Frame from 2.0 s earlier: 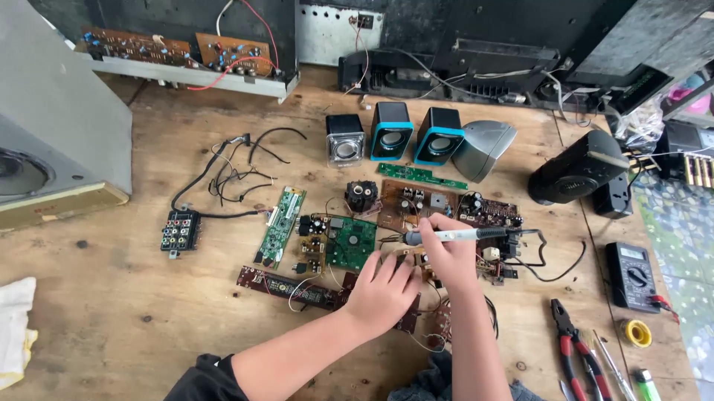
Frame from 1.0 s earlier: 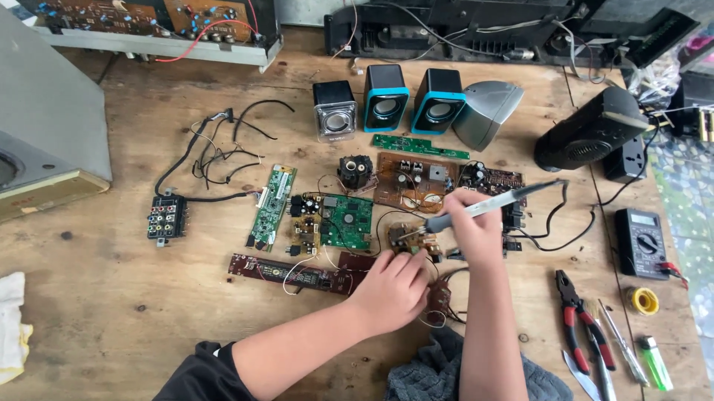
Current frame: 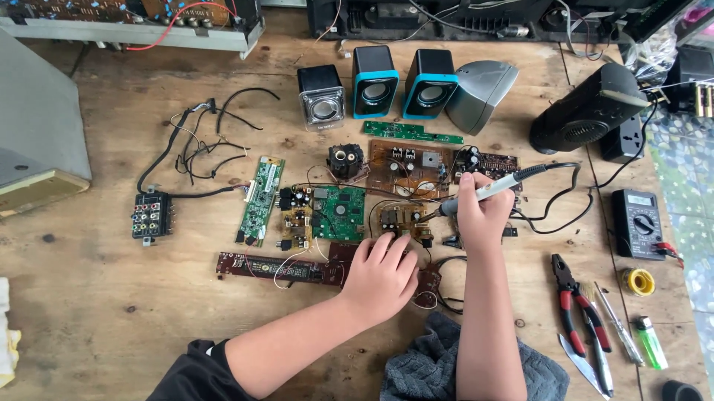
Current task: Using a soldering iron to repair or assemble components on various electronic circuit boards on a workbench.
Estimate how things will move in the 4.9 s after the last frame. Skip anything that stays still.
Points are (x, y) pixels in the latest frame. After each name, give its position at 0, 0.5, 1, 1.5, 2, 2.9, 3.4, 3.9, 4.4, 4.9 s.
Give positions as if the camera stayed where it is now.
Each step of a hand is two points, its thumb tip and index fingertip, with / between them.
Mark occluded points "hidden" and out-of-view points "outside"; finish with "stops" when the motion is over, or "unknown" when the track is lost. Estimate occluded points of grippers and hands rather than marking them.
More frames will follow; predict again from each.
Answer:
left hand: (415, 267)/(412, 256) (415, 267)/(412, 257) (415, 268)/(415, 256) (415, 270)/(414, 259) (415, 275)/(413, 261) (415, 275)/(414, 260) (416, 276)/(414, 260) (416, 276)/(415, 260) (416, 275)/(416, 258) (423, 283)/(421, 263)

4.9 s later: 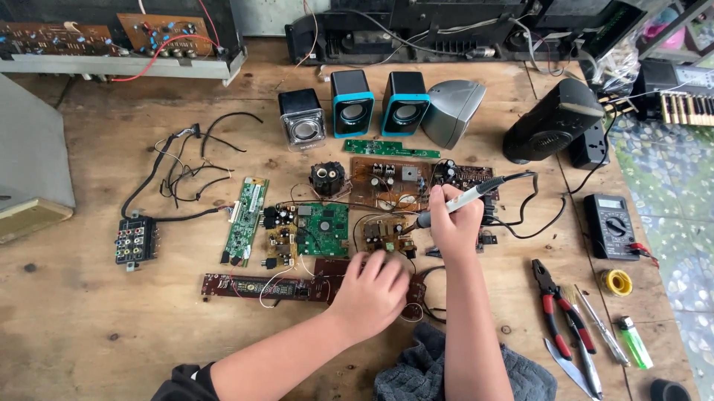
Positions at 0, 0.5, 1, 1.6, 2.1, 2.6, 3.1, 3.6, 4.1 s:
soldering iron: (457, 203) (431, 209) (408, 214) (405, 212) (405, 212) (425, 211) (370, 230) (360, 237) (356, 242)
left hand: (407, 294)/(404, 274) (414, 311)/(418, 319) (420, 310)/(416, 314) (417, 311)/(417, 314) (416, 313)/(416, 314) (413, 313)/(415, 313) (411, 316)/(406, 317) (409, 321)/(396, 325) (411, 323)/(397, 322)
right hand: (438, 187)/(437, 220) (403, 202)/(403, 226) (379, 215)/(384, 234) (376, 214)/(389, 234) (375, 216)/(393, 233) (389, 214)/(393, 218) (331, 248)/(330, 230) (322, 256)/(319, 241) (318, 258)/(315, 251)

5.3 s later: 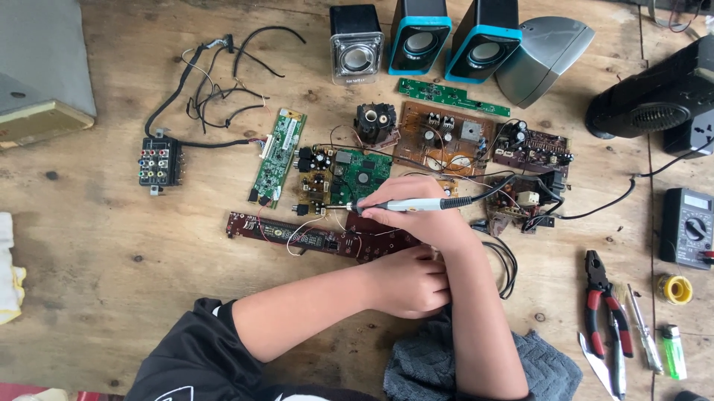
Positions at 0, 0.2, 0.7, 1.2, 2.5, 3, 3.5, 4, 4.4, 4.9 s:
soldering iron: (409, 205) (409, 205) (410, 205) (409, 205) (409, 204) (409, 205) (408, 205) (407, 204) (408, 204) (423, 194)
right hand: (360, 214)/(359, 208) (360, 213)/(359, 207) (360, 213)/(359, 207) (361, 213)/(360, 207) (361, 214)/(358, 208) (359, 214)/(358, 207) (361, 214)/(358, 208) (359, 213)/(356, 207) (360, 214)/(357, 206) (378, 190)/(372, 189)

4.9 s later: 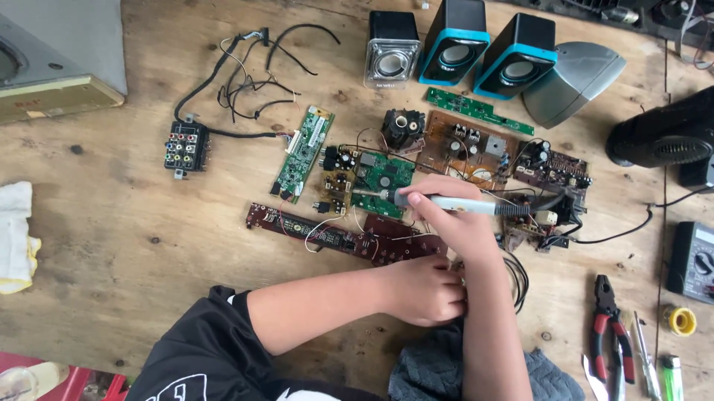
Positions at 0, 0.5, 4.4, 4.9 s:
soldering iron: (452, 204) (435, 206) (426, 212) (421, 215)
right hand: (407, 195)/(400, 194) (397, 202)/(393, 191) (389, 208)/(380, 197) (386, 207)/(378, 199)

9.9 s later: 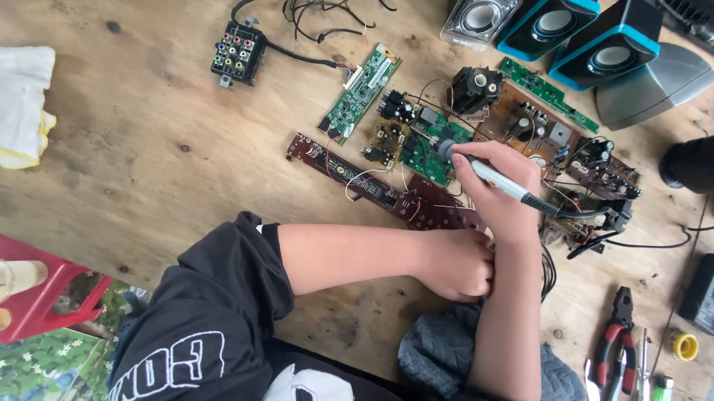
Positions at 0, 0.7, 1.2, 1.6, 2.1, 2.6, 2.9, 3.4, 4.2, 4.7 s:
soldering iron: (492, 176) (493, 177) (491, 177) (491, 177) (491, 178) (496, 177) (495, 179) (494, 180) (488, 185) (496, 191)

